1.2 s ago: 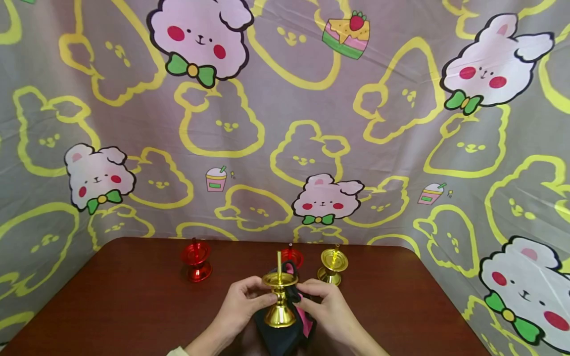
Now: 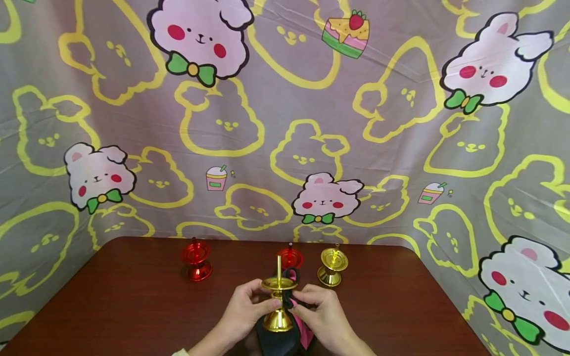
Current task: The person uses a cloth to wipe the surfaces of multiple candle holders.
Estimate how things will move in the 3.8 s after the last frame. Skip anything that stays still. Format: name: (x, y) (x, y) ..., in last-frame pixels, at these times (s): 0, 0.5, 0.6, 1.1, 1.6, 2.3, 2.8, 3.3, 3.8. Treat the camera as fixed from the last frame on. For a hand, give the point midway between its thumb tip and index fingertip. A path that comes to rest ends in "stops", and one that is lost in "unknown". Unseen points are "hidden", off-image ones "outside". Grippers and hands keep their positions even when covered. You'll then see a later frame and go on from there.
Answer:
gold candle holder: (278, 301) (275, 300) (274, 299) (269, 294) (253, 271) (246, 262) stops
dark gray and pink cloth: (289, 334) (286, 332) (286, 333) (288, 326) (295, 322) (297, 323) (297, 323) (298, 324) (301, 326)
left hand: (280, 298) (277, 300) (276, 299) (270, 292) (253, 270) (244, 262) (237, 266) (262, 284) (286, 266)
right hand: (285, 302) (279, 305) (279, 304) (287, 301) (303, 306) (310, 314) (309, 314) (318, 319) (325, 327)

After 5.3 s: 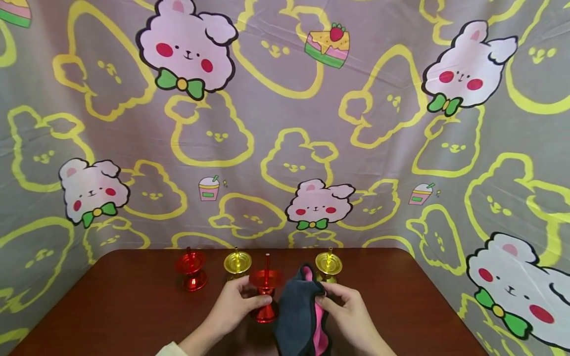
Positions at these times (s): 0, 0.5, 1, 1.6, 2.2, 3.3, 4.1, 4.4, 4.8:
red candle holder: (266, 294) (275, 317) (274, 318) (272, 320) (274, 322) (278, 312) (275, 331) stops
dark gray and pink cloth: (300, 316) (296, 305) (294, 308) (293, 316) (294, 318) (300, 322) (300, 328) (301, 332) (301, 332)
left hand: (271, 292) (279, 317) (280, 317) (281, 320) (282, 322) (279, 308) (284, 330) stops
right hand: (314, 292) (304, 279) (295, 289) (290, 307) (287, 315) (289, 299) (293, 320) (290, 323) (286, 323)

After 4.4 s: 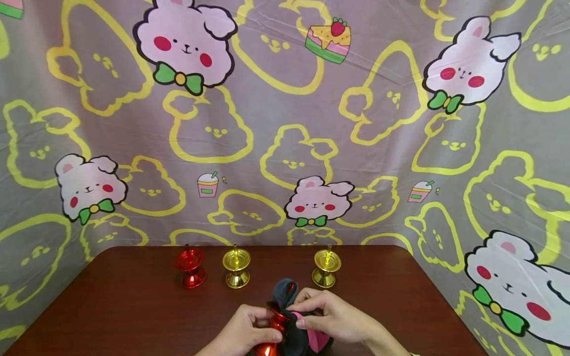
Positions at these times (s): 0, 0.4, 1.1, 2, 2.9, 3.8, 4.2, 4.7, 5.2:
red candle holder: (273, 329) (274, 328) (277, 321) (280, 320) (276, 327) (278, 311) (280, 320) (280, 327) (279, 328)
left hand: (284, 329) (285, 330) (287, 322) (290, 318) (289, 328) (282, 308) (290, 321) (290, 326) (292, 328)
right hand: (290, 319) (286, 319) (284, 315) (293, 306) (284, 319) (287, 299) (290, 306) (289, 317) (286, 322)

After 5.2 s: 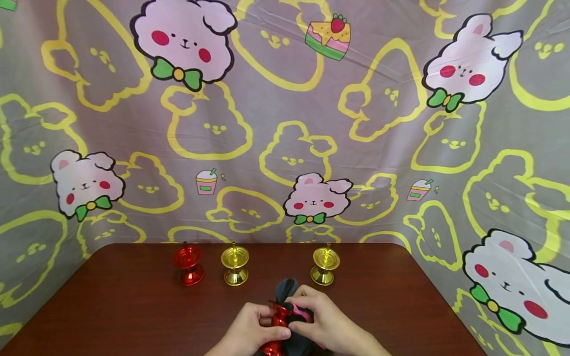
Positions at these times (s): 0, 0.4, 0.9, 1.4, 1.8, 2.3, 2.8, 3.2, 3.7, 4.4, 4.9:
red candle holder: (277, 325) (274, 324) (275, 316) (280, 321) (283, 322) (280, 325) (276, 324) (272, 321) (266, 306) (276, 300) (276, 306)
left hand: (291, 325) (287, 328) (282, 315) (286, 320) (289, 319) (287, 323) (286, 327) (280, 327) (272, 304) (279, 298) (280, 306)
right hand: (284, 320) (280, 320) (283, 309) (289, 311) (292, 312) (288, 317) (283, 317) (280, 316) (294, 293) (294, 294) (285, 309)

